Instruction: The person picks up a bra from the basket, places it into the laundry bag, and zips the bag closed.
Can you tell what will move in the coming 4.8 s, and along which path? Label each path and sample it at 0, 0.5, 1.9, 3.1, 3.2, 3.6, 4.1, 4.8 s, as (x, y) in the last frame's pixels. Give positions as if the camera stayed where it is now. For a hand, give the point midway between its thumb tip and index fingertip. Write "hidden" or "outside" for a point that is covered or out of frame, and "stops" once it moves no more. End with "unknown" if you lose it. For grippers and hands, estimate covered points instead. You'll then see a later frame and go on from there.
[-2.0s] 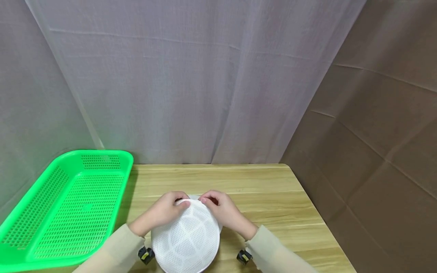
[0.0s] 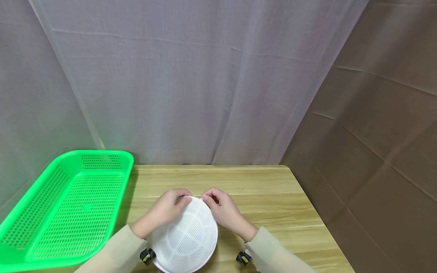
round white mesh laundry bag: (184, 236) (182, 234) (193, 224) (184, 235) (183, 235) (181, 232) (180, 232) (176, 229)
left hand: (199, 197) (195, 197) (193, 191) (198, 198) (197, 197) (194, 196) (192, 195) (186, 192)
right hand: (210, 197) (210, 199) (218, 190) (210, 198) (210, 198) (212, 200) stops

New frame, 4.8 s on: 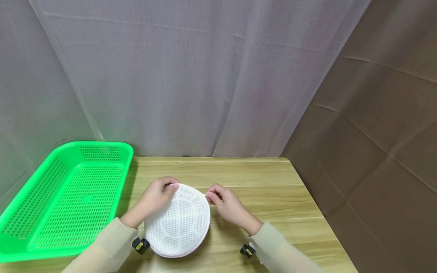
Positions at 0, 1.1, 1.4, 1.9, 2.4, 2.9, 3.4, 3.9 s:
round white mesh laundry bag: (177, 221) (178, 222) (176, 222) (175, 219) (178, 221) (186, 232) (183, 229) (180, 228)
left hand: (186, 184) (196, 188) (194, 187) (185, 184) (190, 185) (200, 195) (194, 193) (190, 191)

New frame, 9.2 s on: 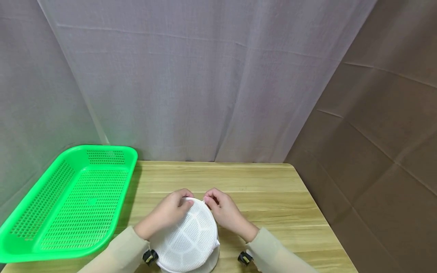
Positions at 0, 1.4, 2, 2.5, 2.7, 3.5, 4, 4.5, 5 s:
left hand: (201, 200) (195, 195) (198, 198) (194, 196) (192, 196) (200, 199) stops

